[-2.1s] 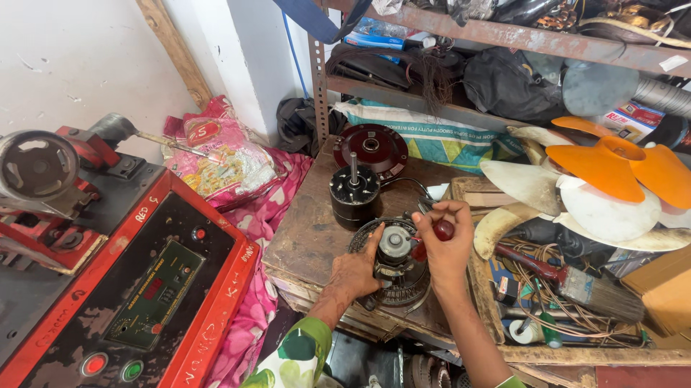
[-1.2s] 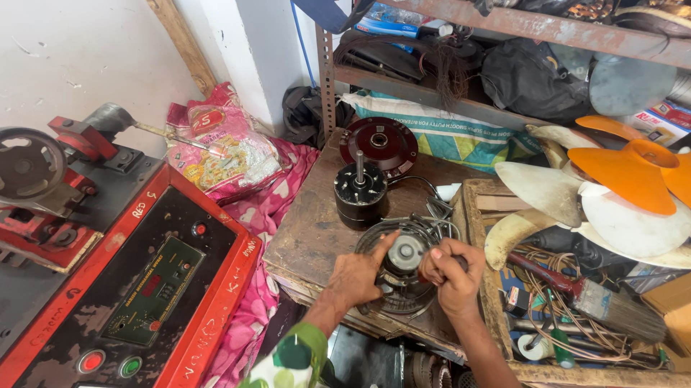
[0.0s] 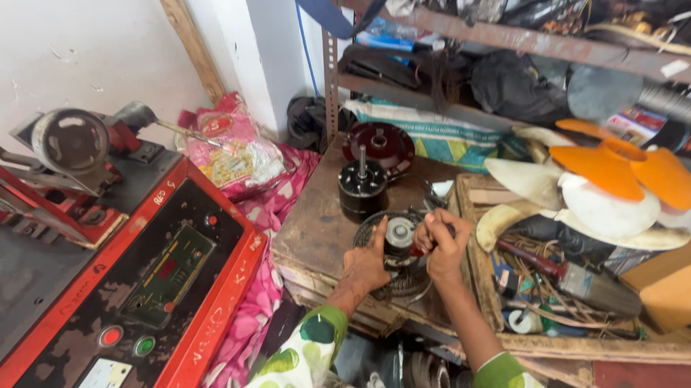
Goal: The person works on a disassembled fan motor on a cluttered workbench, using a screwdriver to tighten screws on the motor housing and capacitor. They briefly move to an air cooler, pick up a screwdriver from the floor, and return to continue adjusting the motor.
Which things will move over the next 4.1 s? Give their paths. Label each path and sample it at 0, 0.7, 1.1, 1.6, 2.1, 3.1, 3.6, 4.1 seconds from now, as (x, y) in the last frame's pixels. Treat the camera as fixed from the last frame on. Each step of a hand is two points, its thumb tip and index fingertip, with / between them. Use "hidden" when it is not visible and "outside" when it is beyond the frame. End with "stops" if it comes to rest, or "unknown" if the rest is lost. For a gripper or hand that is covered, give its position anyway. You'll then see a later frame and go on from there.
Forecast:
red-handled screwdriver: (422, 247) (417, 250) (413, 252) (416, 245) (408, 246) (423, 244) (417, 248) (400, 243)
right hand: (430, 217)/(438, 239) (422, 220)/(433, 243) (415, 225)/(426, 247) (411, 218)/(423, 208) (391, 238)/(410, 206) (421, 213)/(439, 211) (436, 201)/(425, 224) (402, 195)/(402, 221)

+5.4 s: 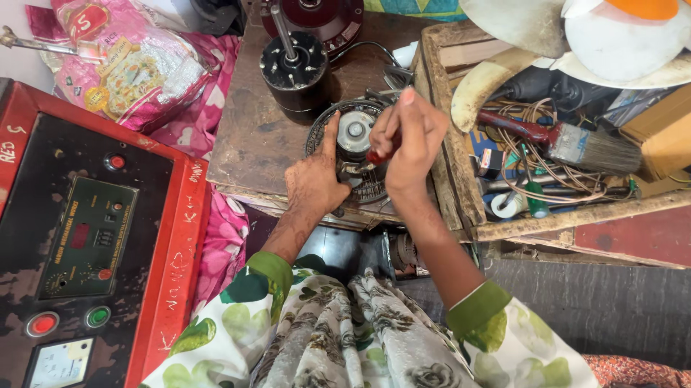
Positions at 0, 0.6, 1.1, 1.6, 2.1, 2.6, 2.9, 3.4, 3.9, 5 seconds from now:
red-handled screwdriver: (378, 153) (369, 152) (354, 140) (357, 127) (374, 140) (406, 125) (383, 132) (382, 138) (370, 151) (372, 153)
fan motor with round wire grille: (355, 149) (359, 157) (363, 159) (357, 148) (366, 146) (356, 140) (352, 138) (344, 139) (349, 143) (351, 148)
left hand: (343, 189)/(331, 109) (339, 190)/(340, 112) (344, 179)/(335, 116) (347, 179)/(341, 105) (349, 171)/(349, 98) (357, 180)/(323, 108) (365, 178)/(316, 132) (365, 199)/(319, 156) (341, 165)/(334, 91) (330, 174)/(345, 105)
right hand: (410, 94)/(395, 135) (383, 91)/(390, 136) (332, 93)/(334, 92) (370, 66)/(373, 69) (381, 81)/(372, 116) (489, 36)/(436, 79) (443, 51)/(405, 91) (391, 84)/(377, 118) (399, 87)/(382, 120) (409, 94)/(388, 126)

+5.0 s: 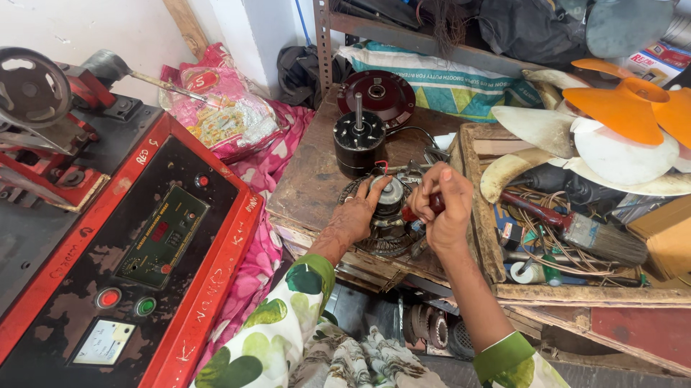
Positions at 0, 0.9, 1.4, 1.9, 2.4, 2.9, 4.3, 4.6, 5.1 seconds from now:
red-handled screwdriver: (413, 212) (411, 203) (414, 196) (409, 196) (410, 204) (416, 204) (420, 203) (420, 203) (412, 210)
left hand: (365, 230)/(389, 176) (380, 249)/(380, 184) (378, 242)/(374, 182) (375, 246)/(380, 184) (379, 252)/(383, 190) (382, 254)/(386, 189) (387, 255)/(383, 189) (386, 254)/(382, 187) (364, 245)/(389, 186)
right hand: (451, 171)/(429, 194) (431, 140)/(422, 171) (412, 138)/(413, 169) (426, 141)/(410, 158) (423, 160)/(420, 191) (439, 156)/(428, 191) (436, 162)/(437, 196) (430, 163)/(434, 197) (408, 185)/(420, 217)

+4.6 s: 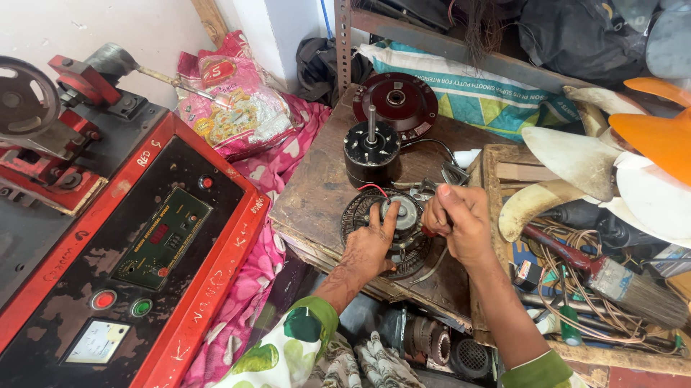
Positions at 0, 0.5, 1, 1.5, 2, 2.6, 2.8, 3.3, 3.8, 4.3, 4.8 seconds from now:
red-handled screwdriver: (431, 228) (422, 236) (434, 232) (453, 235) (438, 230) (429, 237) (430, 226) (421, 236) (408, 236) (413, 234) (417, 219)
left hand: (392, 269)/(394, 199) (370, 257)/(402, 199) (390, 265)/(400, 200) (404, 256)/(388, 191) (400, 260)/(394, 192) (398, 262)/(397, 194) (398, 261)/(397, 194) (399, 265)/(397, 199) (389, 268)/(398, 208) (391, 266)/(403, 201) (395, 264)/(407, 199)
right hand: (446, 186)/(447, 223) (419, 209)/(430, 243) (467, 187)/(457, 223) (521, 193)/(492, 221) (490, 182)/(468, 212) (455, 190)/(447, 224) (433, 181)/(430, 200) (451, 187)/(436, 220) (400, 205)/(417, 238) (430, 180)/(439, 174) (434, 171)/(421, 188)

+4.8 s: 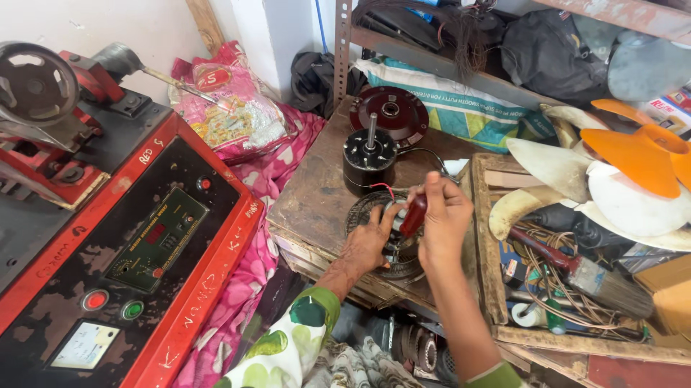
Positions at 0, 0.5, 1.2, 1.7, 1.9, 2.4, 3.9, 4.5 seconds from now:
red-handled screwdriver: (413, 218) (428, 215) (414, 227) (420, 226) (424, 210) (419, 207) (416, 226) (421, 218)
right hand: (430, 173)/(417, 189) (457, 174)/(438, 192) (414, 184)/(420, 210) (419, 180)/(417, 205) (421, 172)/(429, 168) (413, 177)/(415, 180) (436, 178)/(424, 203) (434, 161)/(429, 186)

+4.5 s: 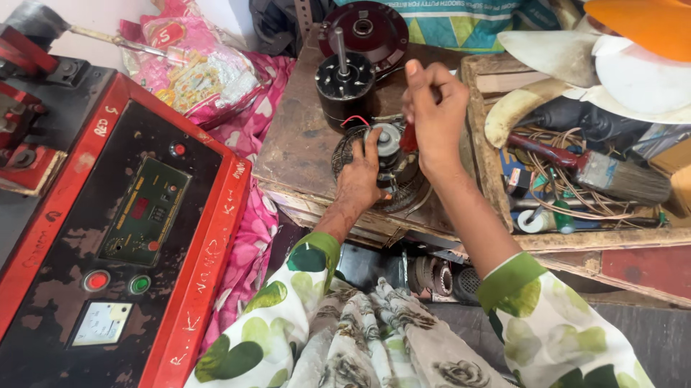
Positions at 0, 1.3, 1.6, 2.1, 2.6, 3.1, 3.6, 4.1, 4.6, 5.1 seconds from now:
red-handled screwdriver: (410, 137) (408, 153) (408, 135) (428, 127) (402, 137) (408, 146) (428, 122) (460, 139) (459, 142) (448, 139)
left hand: (388, 198)/(378, 126) (394, 202)/(380, 133) (391, 202)/(381, 129) (392, 201)/(383, 129) (390, 200)/(384, 130) (395, 202)/(381, 132) (392, 200)/(382, 129) (409, 204)/(370, 151) (389, 192)/(402, 120) (370, 182)/(404, 139)
right hand: (415, 67)/(415, 100) (414, 90)/(419, 135) (407, 72)/(404, 102) (443, 66)/(438, 90) (393, 86)/(395, 111) (406, 84)/(422, 122) (413, 101)/(420, 107) (449, 124)/(490, 97) (454, 129)/(481, 105) (441, 125)/(466, 107)

